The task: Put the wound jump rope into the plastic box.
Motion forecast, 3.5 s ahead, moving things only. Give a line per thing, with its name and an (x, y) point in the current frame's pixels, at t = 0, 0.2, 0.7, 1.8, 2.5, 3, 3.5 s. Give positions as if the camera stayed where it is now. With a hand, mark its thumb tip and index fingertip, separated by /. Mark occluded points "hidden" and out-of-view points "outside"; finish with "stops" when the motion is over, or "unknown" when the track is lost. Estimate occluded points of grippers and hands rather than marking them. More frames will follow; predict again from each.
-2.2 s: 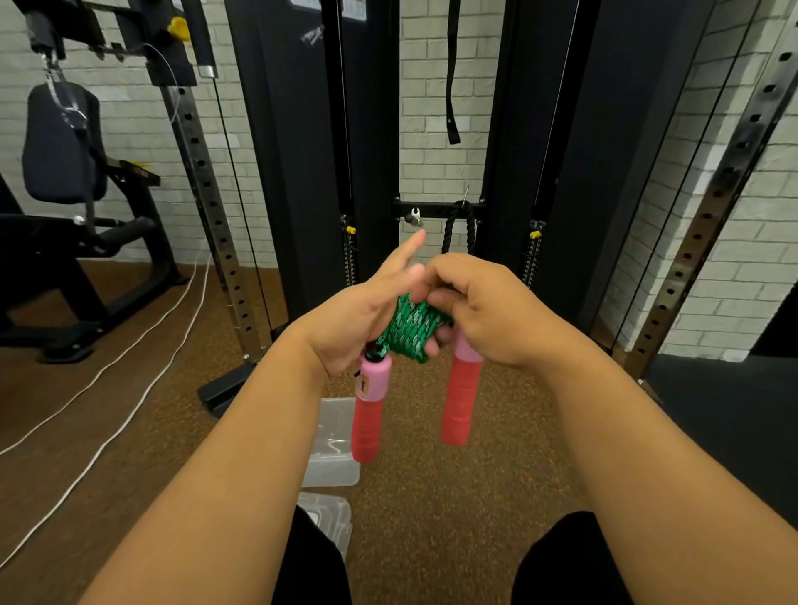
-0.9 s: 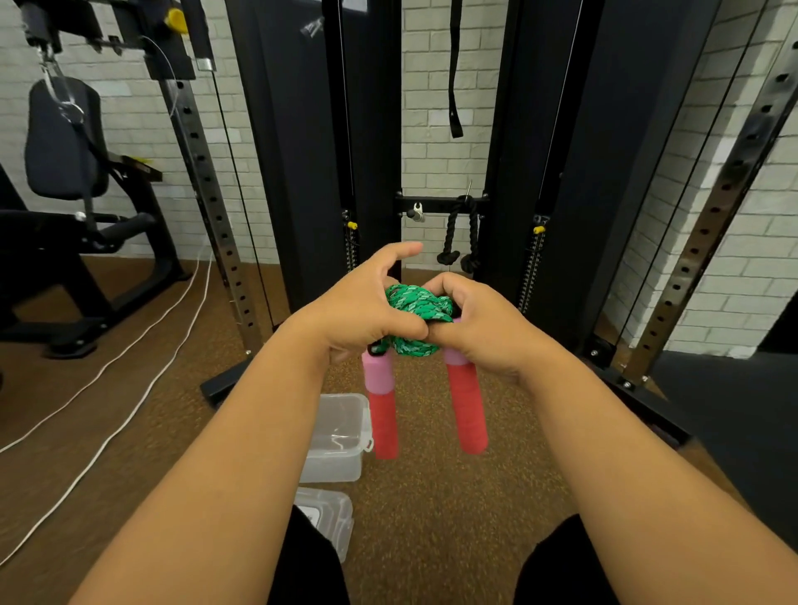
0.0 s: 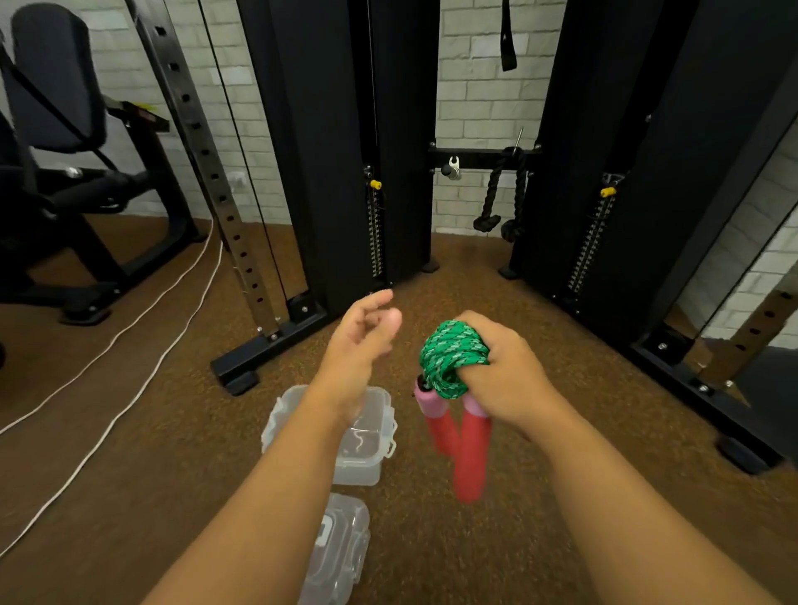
green jump rope with red and pink handles: (454, 380) (446, 374) (436, 384) (461, 395) (453, 453) (442, 493) (440, 490)
clear plastic box: (349, 437) (349, 437) (331, 423) (431, 467) (448, 517) stops
left hand: (405, 321)/(399, 295) (381, 380)/(392, 376) (373, 457)/(373, 440) (390, 474)/(389, 457) (445, 508)/(447, 464) (435, 499)/(424, 470) (439, 510)/(428, 501)
right hand: (465, 365)/(443, 350) (460, 364)/(438, 348) (447, 377)/(425, 357) (471, 390)/(452, 362) (456, 438)/(439, 413) (446, 473)/(445, 467) (441, 498)/(457, 471)

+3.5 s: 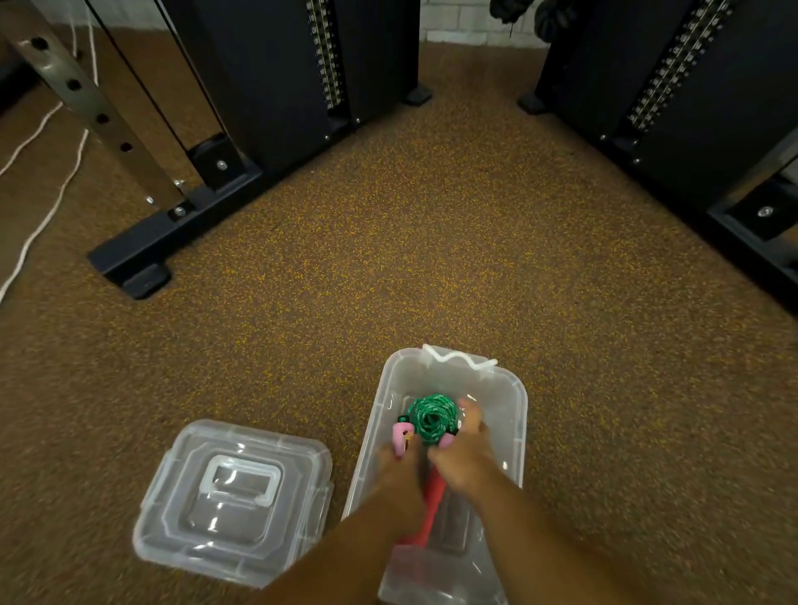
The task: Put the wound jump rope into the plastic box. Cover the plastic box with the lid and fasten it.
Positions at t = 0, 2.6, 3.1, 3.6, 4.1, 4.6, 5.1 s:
green jump rope with red and pink handles: (429, 437) (428, 464) (428, 464) (428, 464) (434, 491) (442, 472) (441, 477)
clear plastic box: (443, 474) (431, 475) (436, 485) (427, 497) (442, 521) (435, 480) (455, 479)
clear plastic lid with handle: (234, 501) (240, 481) (318, 408) (417, 480) (441, 505) (433, 469) (454, 468)
left hand: (427, 465)/(412, 447) (267, 512)/(279, 520) (306, 470)/(300, 469) (363, 492)/(346, 484) (427, 568)/(405, 536) (495, 519)/(490, 521) (335, 472)/(345, 447)
right hand: (429, 451)/(454, 405) (510, 504)/(493, 439) (490, 498)/(491, 449) (506, 557)/(496, 536) (511, 566)/(517, 515) (523, 468)/(548, 397) (560, 477)/(578, 467)

